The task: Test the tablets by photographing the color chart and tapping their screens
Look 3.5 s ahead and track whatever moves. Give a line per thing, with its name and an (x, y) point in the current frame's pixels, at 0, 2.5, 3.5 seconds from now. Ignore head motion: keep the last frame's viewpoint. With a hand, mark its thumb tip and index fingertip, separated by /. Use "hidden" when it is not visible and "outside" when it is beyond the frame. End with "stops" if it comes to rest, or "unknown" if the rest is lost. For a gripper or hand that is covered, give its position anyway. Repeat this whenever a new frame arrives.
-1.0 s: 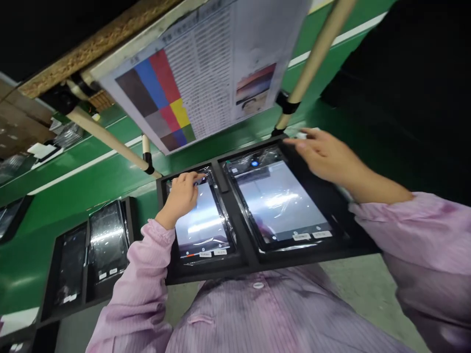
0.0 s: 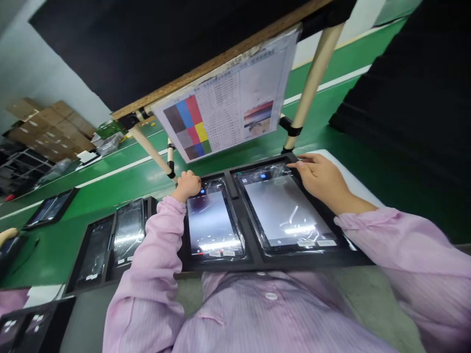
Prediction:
black tablet with protective film: (211, 220) (250, 196) (245, 206)
left hand: (198, 183)/(201, 185) (234, 253)/(190, 236) (220, 262)/(191, 230)
right hand: (298, 163)/(289, 166) (284, 230)/(259, 214) (283, 217)/(245, 203)

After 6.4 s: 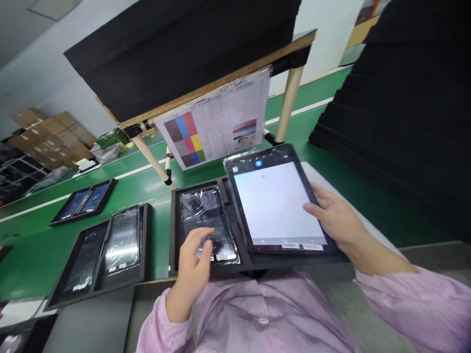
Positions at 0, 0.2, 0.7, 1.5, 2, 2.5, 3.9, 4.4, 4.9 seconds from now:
black tablet with protective film: (276, 202) (257, 191) (226, 193) (238, 189) (238, 189) (239, 187) (235, 188) (222, 199) (255, 207)
left hand: (210, 239)/(215, 229) (245, 240)/(212, 205) (226, 237)/(183, 217) (228, 240)/(187, 221) (209, 235)/(188, 221) (229, 241)/(186, 221) (232, 241)/(186, 221) (185, 235)/(179, 216) (222, 217)/(211, 204)
right hand: (293, 201)/(293, 179) (297, 207)/(286, 176) (259, 201)/(241, 205) (265, 203)/(259, 213) (263, 201)/(252, 212) (264, 197)/(253, 209) (268, 202)/(250, 208) unknown

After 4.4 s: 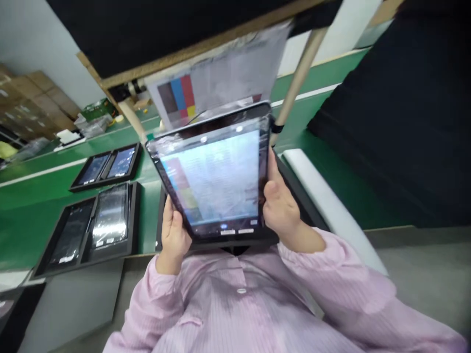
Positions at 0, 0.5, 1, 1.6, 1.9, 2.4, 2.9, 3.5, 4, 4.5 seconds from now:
black tablet with protective film: (215, 178) (247, 189) (260, 194) stops
left hand: (175, 211)/(169, 193) (214, 196)/(204, 183) (227, 209)/(224, 187) (187, 206)/(188, 196) (178, 206)/(181, 196) (181, 195)/(188, 184) (206, 173)/(209, 172) (210, 175)/(209, 177) (202, 175)/(204, 172) (180, 201)/(185, 199)

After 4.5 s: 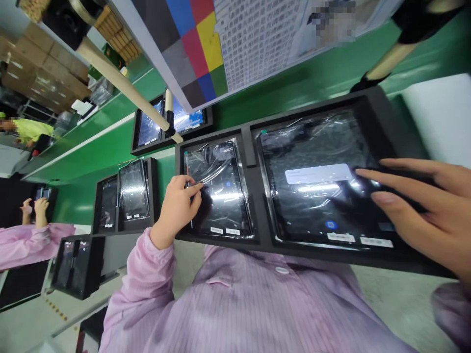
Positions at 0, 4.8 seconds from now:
left hand: (197, 190)/(203, 185) (126, 194)/(136, 184)

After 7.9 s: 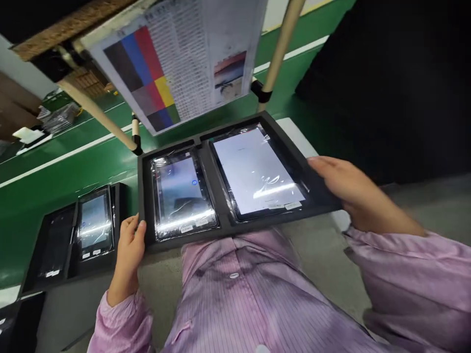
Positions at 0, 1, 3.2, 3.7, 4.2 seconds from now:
left hand: (142, 221)/(141, 218) (149, 218)/(141, 213) (167, 182)/(174, 173) (156, 165)/(159, 156) (164, 154)/(165, 152)

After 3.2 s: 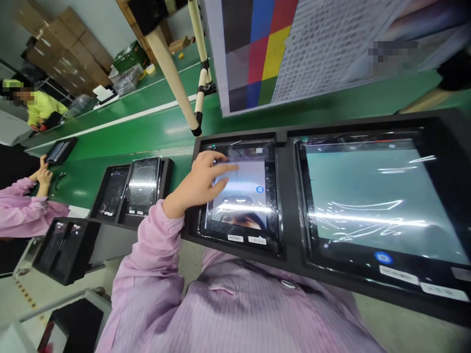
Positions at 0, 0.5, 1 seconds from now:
left hand: (225, 178)/(236, 169) (216, 153)/(220, 141) (228, 142)/(228, 138)

